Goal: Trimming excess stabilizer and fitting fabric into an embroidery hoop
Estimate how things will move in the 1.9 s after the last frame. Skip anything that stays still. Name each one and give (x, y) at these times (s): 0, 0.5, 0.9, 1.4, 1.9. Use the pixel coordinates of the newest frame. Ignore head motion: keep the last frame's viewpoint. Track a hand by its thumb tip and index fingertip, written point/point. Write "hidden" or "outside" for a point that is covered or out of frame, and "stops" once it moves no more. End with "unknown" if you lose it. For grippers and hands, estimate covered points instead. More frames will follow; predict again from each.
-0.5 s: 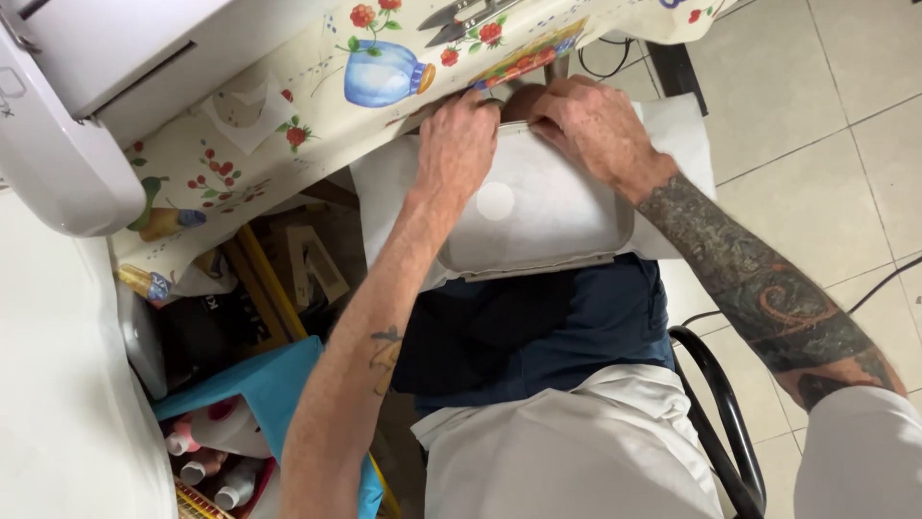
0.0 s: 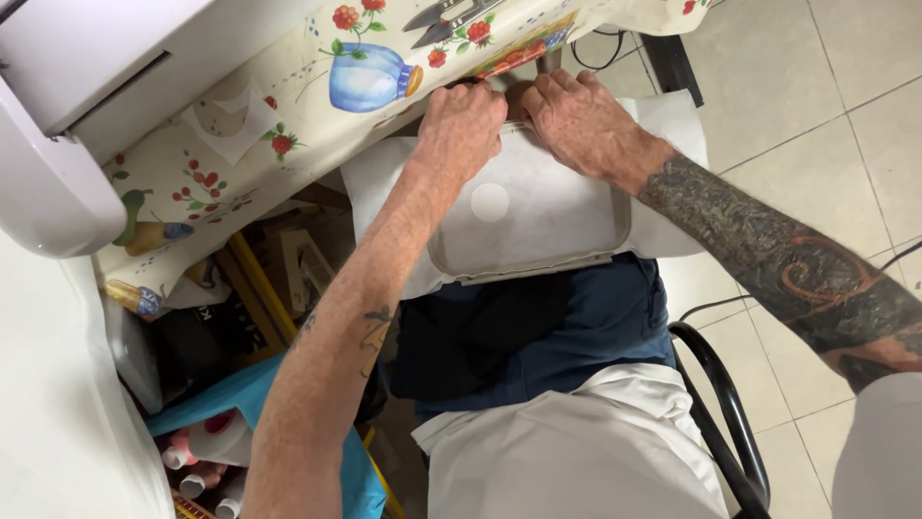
embroidery hoop with white stabilizer: (529, 199) (530, 199) (539, 207) (538, 221) (545, 225)
left hand: (480, 126)/(485, 119) (488, 134)/(496, 100) (516, 151)/(520, 136) (516, 172)/(517, 153) (520, 181)/(513, 174)
right hand: (529, 112)/(536, 100) (537, 123)/(547, 104) (574, 261)/(586, 237) (556, 253)/(574, 227) (805, 150)/(813, 155)

